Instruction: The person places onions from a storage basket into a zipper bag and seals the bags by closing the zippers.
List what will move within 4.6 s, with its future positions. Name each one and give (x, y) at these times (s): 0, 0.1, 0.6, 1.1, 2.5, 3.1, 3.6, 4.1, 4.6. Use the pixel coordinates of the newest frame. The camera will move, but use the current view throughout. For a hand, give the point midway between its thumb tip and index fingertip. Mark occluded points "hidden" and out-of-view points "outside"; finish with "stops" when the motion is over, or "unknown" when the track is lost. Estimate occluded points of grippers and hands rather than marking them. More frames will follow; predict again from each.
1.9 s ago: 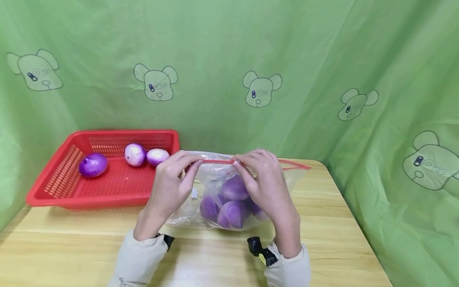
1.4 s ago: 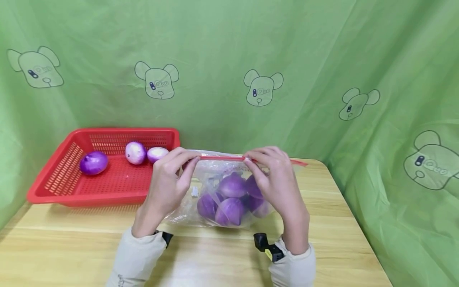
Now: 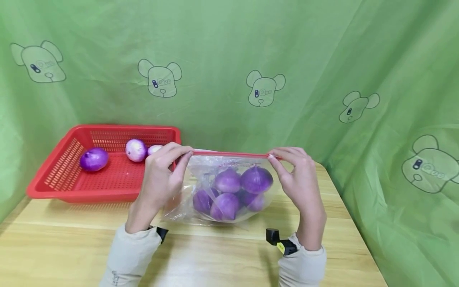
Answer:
red-zipper bag of onions: (231, 187) (231, 188) (228, 186) (228, 184) (289, 197) (292, 187) (290, 192) stops
clear white-zipper bag: (191, 190) (191, 190) (191, 190) (191, 190) (191, 190) (191, 190) (191, 190) (203, 191) (203, 185)
left hand: (204, 152) (203, 151) (198, 149) (193, 147) (230, 219) (225, 222) stops
right hand: (279, 155) (281, 155) (289, 154) (299, 152) (327, 145) (282, 193) (244, 199) (247, 181) (242, 176)

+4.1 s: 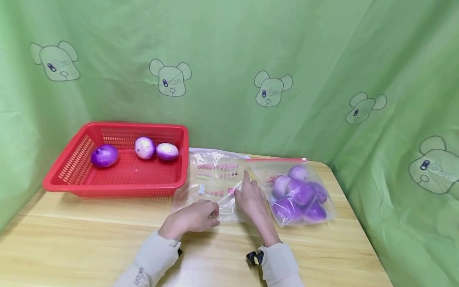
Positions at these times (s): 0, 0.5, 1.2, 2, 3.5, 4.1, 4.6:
clear white-zipper bag: (217, 184) (216, 179) (217, 165) (200, 161) (240, 167) (243, 180) (254, 178)
left hand: (230, 221) (232, 220) (230, 185) (193, 157) (207, 177) (209, 195) (246, 194)
right hand: (253, 179) (249, 175) (246, 166) (228, 189) (269, 167) stops

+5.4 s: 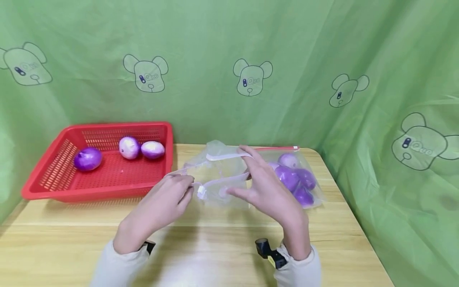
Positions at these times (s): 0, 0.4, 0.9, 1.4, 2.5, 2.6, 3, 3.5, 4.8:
clear white-zipper bag: (217, 173) (212, 177) (213, 184) (210, 181) (206, 174) stops
left hand: (203, 191) (202, 192) (203, 181) (204, 177) (169, 152) (169, 152) (171, 155) (163, 156) (166, 152)
right hand: (240, 171) (236, 175) (230, 174) (229, 172) (231, 162) stops

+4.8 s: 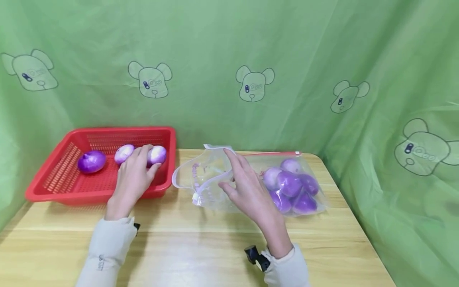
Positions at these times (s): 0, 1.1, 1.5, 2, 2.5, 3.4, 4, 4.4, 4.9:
clear white-zipper bag: (209, 177) (213, 176) (217, 177) (217, 174) (215, 175) (209, 165) (213, 176) (213, 173) (217, 170)
purple onion with white patch: (156, 155) (176, 153) (192, 163) (216, 178) (216, 178) (213, 177) (219, 192) (217, 192) (222, 189)
left hand: (169, 156) (188, 153) (201, 159) (209, 170) (206, 172) (215, 179) (209, 183) (211, 171) (203, 164)
right hand: (233, 165) (239, 162) (237, 162) (237, 162) (243, 159) (243, 158) (236, 164) (240, 161) (245, 153)

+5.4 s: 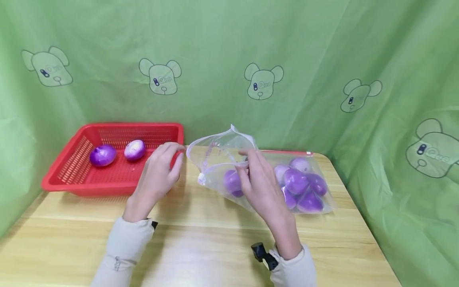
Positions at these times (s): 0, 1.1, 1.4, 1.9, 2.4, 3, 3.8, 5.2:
clear white-zipper bag: (225, 165) (215, 169) (215, 169) (215, 170) (217, 171) (215, 173) stops
pale purple and white onion: (135, 150) (138, 148) (139, 147) (138, 149) (138, 156) (138, 152) (159, 151) (190, 160)
left hand: (195, 152) (164, 148) (158, 146) (154, 152) (154, 155) (155, 152) (171, 153) (200, 162)
right hand: (248, 157) (241, 168) stops

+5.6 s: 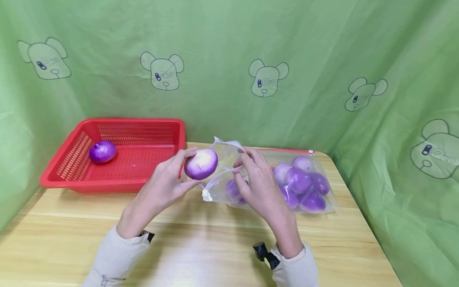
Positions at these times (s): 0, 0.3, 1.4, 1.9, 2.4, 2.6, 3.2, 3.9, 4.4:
pale purple and white onion: (202, 163) (204, 166) (222, 182) stops
left hand: (211, 168) (214, 172) (210, 172) (205, 173) (193, 170) (193, 166) (164, 157) (130, 150) (123, 156)

